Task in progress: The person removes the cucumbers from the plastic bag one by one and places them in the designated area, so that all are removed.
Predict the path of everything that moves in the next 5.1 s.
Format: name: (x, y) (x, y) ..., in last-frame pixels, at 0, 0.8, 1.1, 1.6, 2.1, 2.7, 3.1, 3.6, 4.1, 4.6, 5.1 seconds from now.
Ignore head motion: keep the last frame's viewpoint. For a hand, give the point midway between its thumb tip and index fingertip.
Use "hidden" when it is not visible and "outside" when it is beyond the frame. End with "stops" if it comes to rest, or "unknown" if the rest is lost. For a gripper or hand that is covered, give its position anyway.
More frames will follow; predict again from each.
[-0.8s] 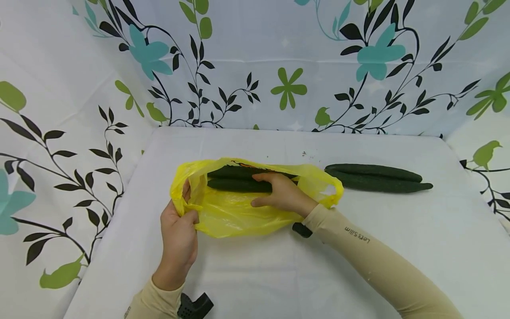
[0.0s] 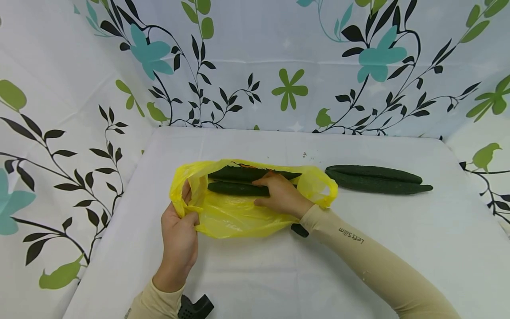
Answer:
dark green cucumber: (252, 190) (251, 196) (251, 195) (249, 195) (246, 193) (242, 192) (243, 186) (264, 166) (328, 123) (401, 105) (435, 120)
right hand: (249, 192) (252, 195) (252, 195) (252, 193) (255, 193) (253, 195) (252, 193) (262, 185) (293, 165) (353, 145) (390, 149)

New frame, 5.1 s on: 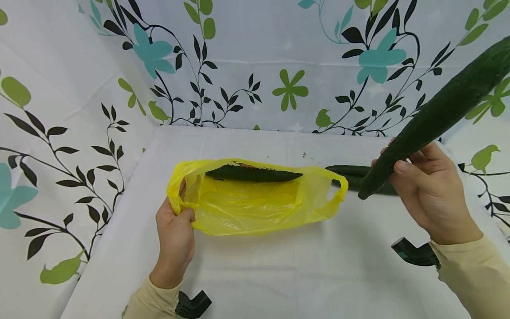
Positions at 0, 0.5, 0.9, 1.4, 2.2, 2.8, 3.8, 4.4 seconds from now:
dark green cucumber: (431, 121) (394, 157) (382, 177) (382, 192) (381, 198) (379, 198) (378, 205) (378, 205)
right hand: (388, 149) (386, 165) (384, 181) (381, 195) (378, 200) (378, 200) (377, 194) (362, 172)

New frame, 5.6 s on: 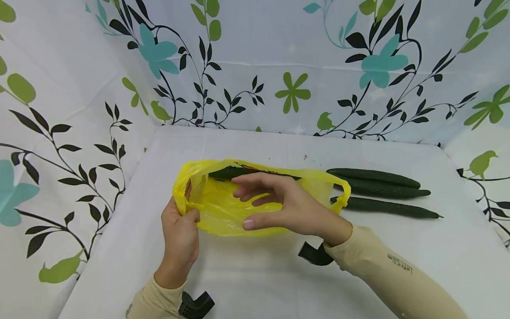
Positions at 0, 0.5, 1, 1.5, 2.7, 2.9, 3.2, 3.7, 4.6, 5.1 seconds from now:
yellow plastic bag: (243, 204) (251, 211) (255, 203) (255, 201) (252, 199) (252, 200) (251, 201) (251, 206) (249, 210) (248, 211)
dark green cucumber: (247, 172) (247, 172) (247, 172) (253, 176) (250, 184) (250, 185) (250, 188) (246, 192) (242, 196) (240, 196)
left hand: (194, 197) (196, 197) (198, 194) (199, 193) (203, 195) (203, 195) (204, 192) (198, 186) (191, 179) (190, 178)
right hand: (235, 199) (232, 189) (240, 179) (245, 177) (249, 181) (249, 183) (248, 186) (247, 190) (242, 192) (243, 193)

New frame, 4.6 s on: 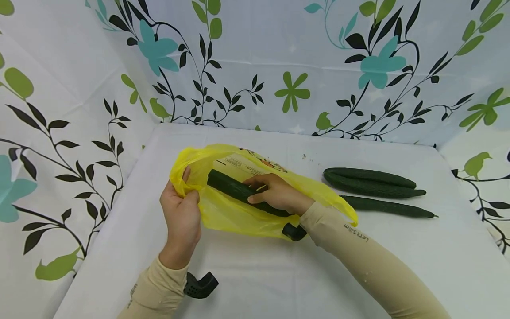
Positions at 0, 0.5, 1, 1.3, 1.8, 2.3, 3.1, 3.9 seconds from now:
dark green cucumber: (243, 193) (242, 193) (243, 196) (245, 198) (246, 200) (248, 198) (255, 185) (249, 197)
left hand: (191, 176) (190, 176) (194, 179) (196, 182) (193, 182) (192, 179) (194, 186) (193, 180)
right hand: (241, 191) (242, 192) (242, 194) (243, 195) (248, 198) (252, 199) (260, 190) (254, 199)

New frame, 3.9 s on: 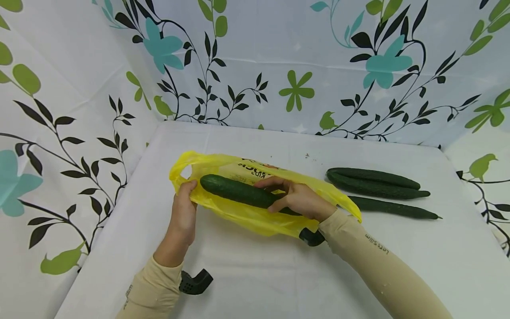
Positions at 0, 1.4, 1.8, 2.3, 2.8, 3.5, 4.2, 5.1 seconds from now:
yellow plastic bag: (255, 210) (253, 202) (250, 201) (241, 205) (238, 206) stops
dark green cucumber: (253, 196) (280, 153) (341, 112) (419, 110) (418, 147) (387, 208) (387, 220) (386, 223)
left hand: (197, 178) (186, 171) (178, 171) (163, 171) (161, 172) (161, 173) (164, 173) (171, 177)
right hand: (257, 197) (268, 180) (306, 152) (381, 133) (398, 164) (389, 211) (385, 221) (380, 220)

